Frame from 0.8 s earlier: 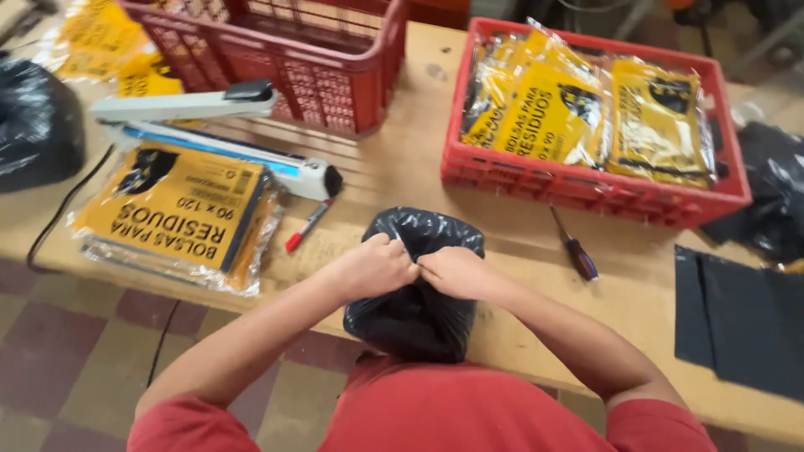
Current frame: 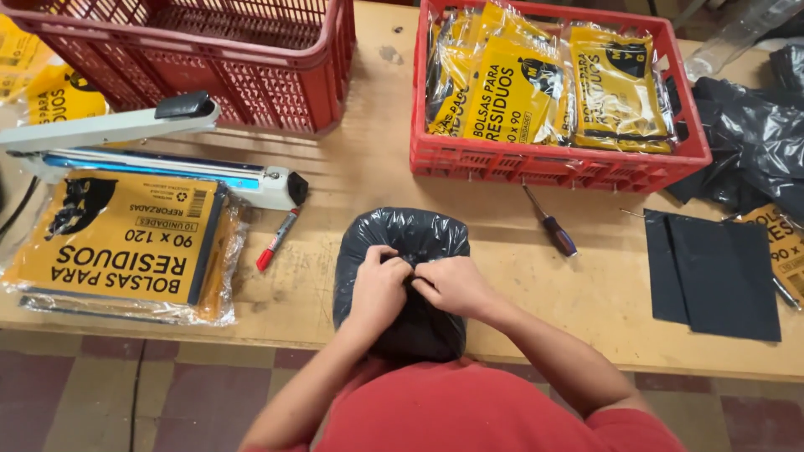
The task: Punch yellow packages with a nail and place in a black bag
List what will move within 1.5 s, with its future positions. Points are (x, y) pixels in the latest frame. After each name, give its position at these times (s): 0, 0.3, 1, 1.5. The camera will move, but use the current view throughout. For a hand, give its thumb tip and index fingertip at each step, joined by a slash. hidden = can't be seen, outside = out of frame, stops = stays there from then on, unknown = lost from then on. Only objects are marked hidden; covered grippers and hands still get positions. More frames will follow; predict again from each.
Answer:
left hand: (403, 273)/(408, 276) (417, 271)/(409, 266) (415, 267)/(424, 284) (389, 281)/(386, 298)
right hand: (416, 281)/(423, 283) (421, 277)/(418, 276) (430, 264)/(446, 254) (426, 250)/(447, 246)

